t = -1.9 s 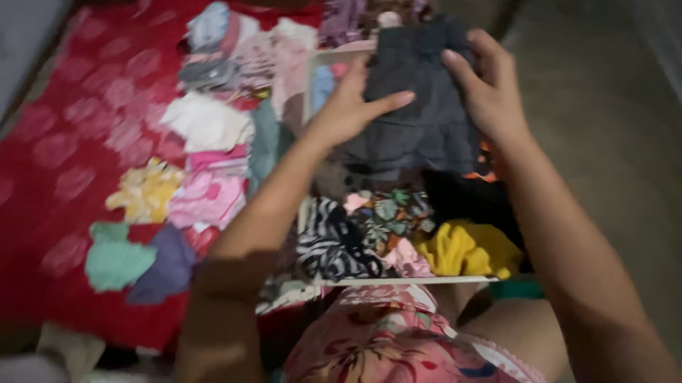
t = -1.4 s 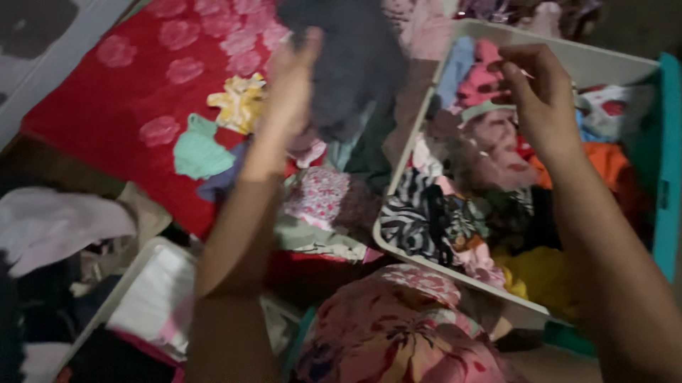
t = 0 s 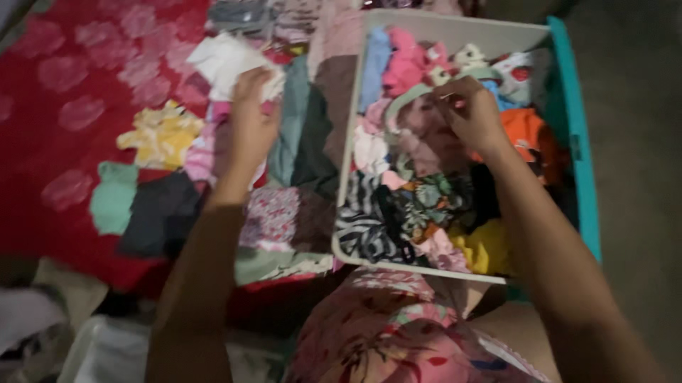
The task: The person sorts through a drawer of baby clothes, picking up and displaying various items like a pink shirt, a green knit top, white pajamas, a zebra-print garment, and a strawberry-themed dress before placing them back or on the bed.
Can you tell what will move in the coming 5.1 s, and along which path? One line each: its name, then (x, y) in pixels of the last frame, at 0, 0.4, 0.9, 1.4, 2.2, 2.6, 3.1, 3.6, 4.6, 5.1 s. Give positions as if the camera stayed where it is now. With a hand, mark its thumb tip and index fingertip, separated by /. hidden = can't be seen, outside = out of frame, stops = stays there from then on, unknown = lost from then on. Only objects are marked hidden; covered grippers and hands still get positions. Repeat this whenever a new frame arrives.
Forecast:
bright pink baby overalls: (407, 61) (407, 61) (407, 61) (439, 57) (617, 34) (630, 35) (599, 51) (562, 67) (544, 57) (619, 105)
left hand: (276, 102)/(270, 78) (465, 120)/(466, 65) (449, 150)/(447, 139) (423, 87)/(402, 72) (506, 100)/(506, 73) (511, 64)/(504, 65) (493, 51)/(502, 34) (473, 35)/(481, 16) (419, 22)/(433, 11) (519, 68)/(524, 3)
right hand: (445, 103)/(440, 94) (502, 112)/(536, 83) (494, 117)/(532, 90) (495, 111)/(505, 88) (581, 52)/(541, 36) (585, 53)/(558, 35) (565, 62)/(538, 28) (552, 84)/(530, 49) (557, 70)/(544, 54) (552, 79)/(527, 74)

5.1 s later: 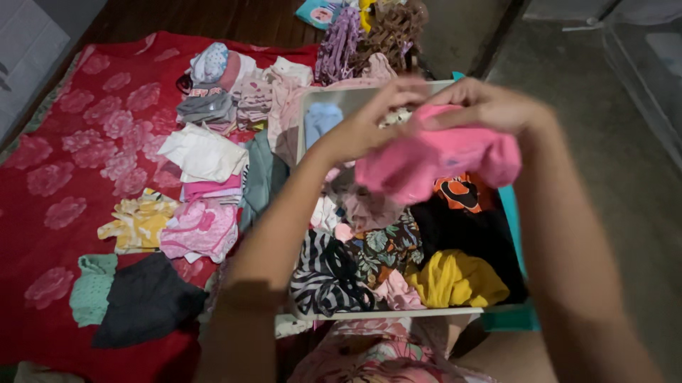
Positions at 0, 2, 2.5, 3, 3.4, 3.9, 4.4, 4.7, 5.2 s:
bright pink baby overalls: (437, 154) (429, 49) (393, 213) (389, 182) (390, 181) (392, 146) (416, 150) (444, 171) (390, 134)
right hand: (438, 126)/(422, 124) (566, 62)/(564, 37) (465, 233)/(470, 232) (422, 159)/(429, 147) (419, 164)/(420, 151) (455, 116)/(454, 86) (516, 83)/(520, 64) (495, 94)/(492, 80) (465, 145)/(458, 139)

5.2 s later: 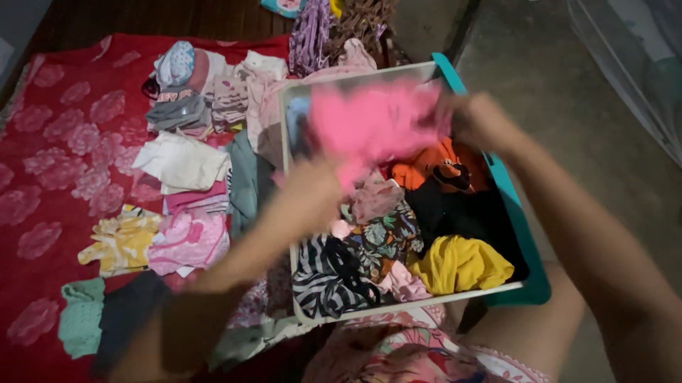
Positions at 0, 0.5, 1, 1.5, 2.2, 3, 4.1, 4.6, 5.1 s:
bright pink baby overalls: (373, 126) (375, 172) (383, 175) (378, 178) (377, 178) (381, 176) (391, 156) (392, 110) (375, 175)
left hand: (330, 195)/(327, 185) (340, 283)/(349, 261) (343, 286)/(352, 271) (327, 201)/(344, 181) (359, 170)/(352, 155) (347, 166)/(344, 158) (345, 142)/(339, 131) (363, 93)/(366, 88) (381, 205)/(371, 209)
right hand: (450, 129)/(442, 124) (442, 192)/(415, 168) (380, 264)/(365, 249) (374, 261)/(367, 257) (397, 130)/(438, 108) (388, 275)/(347, 243) (361, 175)/(368, 149) (384, 75)/(385, 86) (405, 189)/(395, 187)

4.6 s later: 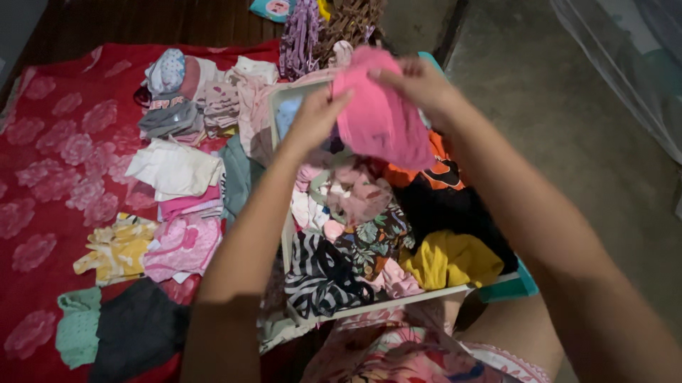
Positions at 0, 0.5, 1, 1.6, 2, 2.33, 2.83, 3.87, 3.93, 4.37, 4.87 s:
bright pink baby overalls: (380, 110) (366, 175) (356, 177) (307, 190) (211, 167) (257, 224) (247, 237) stops
zebra-print top: (324, 277) (324, 277) (324, 277) (324, 277) (324, 277) (324, 277) (353, 192) (342, 89) (345, 86) (328, 109) (376, 181)
left hand: (352, 93)/(356, 88) (373, 205)/(363, 209) (354, 189)/(355, 196) (291, 169)/(321, 167) (207, 177)/(215, 169) (247, 216)/(247, 217) (336, 213)/(318, 188) unknown
right hand: (372, 75)/(374, 85) (397, 189)/(387, 186) (378, 192)/(352, 165) (327, 211)/(302, 198) (361, 151)/(341, 134) (347, 221)/(330, 207) (360, 128)/(357, 123) (455, 6)/outside (452, 7)/outside (477, 86)/(471, 67) (435, 133)/(434, 129)

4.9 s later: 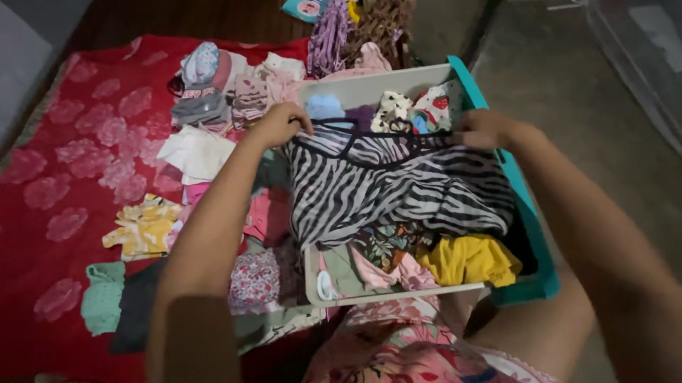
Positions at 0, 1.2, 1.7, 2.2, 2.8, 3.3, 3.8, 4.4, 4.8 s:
zebra-print top: (394, 183) (384, 95) (369, 78) (371, 101) (362, 114) (352, 94) (359, 69) (373, 196) (371, 192)
right hand: (456, 139)/(455, 136) (523, 75)/(515, 43) (554, 13)/(556, 23) (488, 6)/outside (403, 26)/(398, 7) (450, 33)/outside (439, 1)/outside (445, 158)/(424, 161) (437, 238)/(421, 213)

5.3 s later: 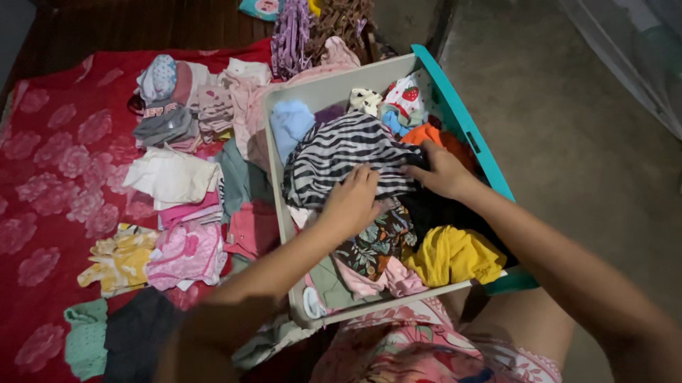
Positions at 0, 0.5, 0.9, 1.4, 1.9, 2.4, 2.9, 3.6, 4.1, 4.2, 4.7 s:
zebra-print top: (350, 157) (347, 163) (334, 165) (351, 179) (337, 195) (205, 169) (230, 178) (236, 165) stops
dusty pink tulle dress with green straps: (332, 218) (332, 218) (332, 218) (332, 218) (332, 218) (332, 218) (332, 218) (321, 179) (371, 134) (393, 129) (390, 68)
left hand: (384, 204)/(374, 176) (388, 193)/(381, 189) (363, 172)/(353, 177) (362, 186)/(329, 150) (348, 189)/(337, 164) (202, 183)/(190, 175) (233, 181)/(228, 169) (299, 167)/(299, 145) (357, 166)/(359, 130) (368, 151)/(377, 128) (322, 69)/(317, 35)
right hand: (404, 174)/(414, 150) (414, 133)/(411, 110) (372, 186)/(357, 164) (348, 141)/(351, 161) (335, 158)/(333, 111) (316, 120)/(307, 112) (355, 125)/(346, 116) (363, 204)/(357, 191) (427, 120)/(416, 105) (445, 113)/(430, 94) (394, 152)/(396, 111)

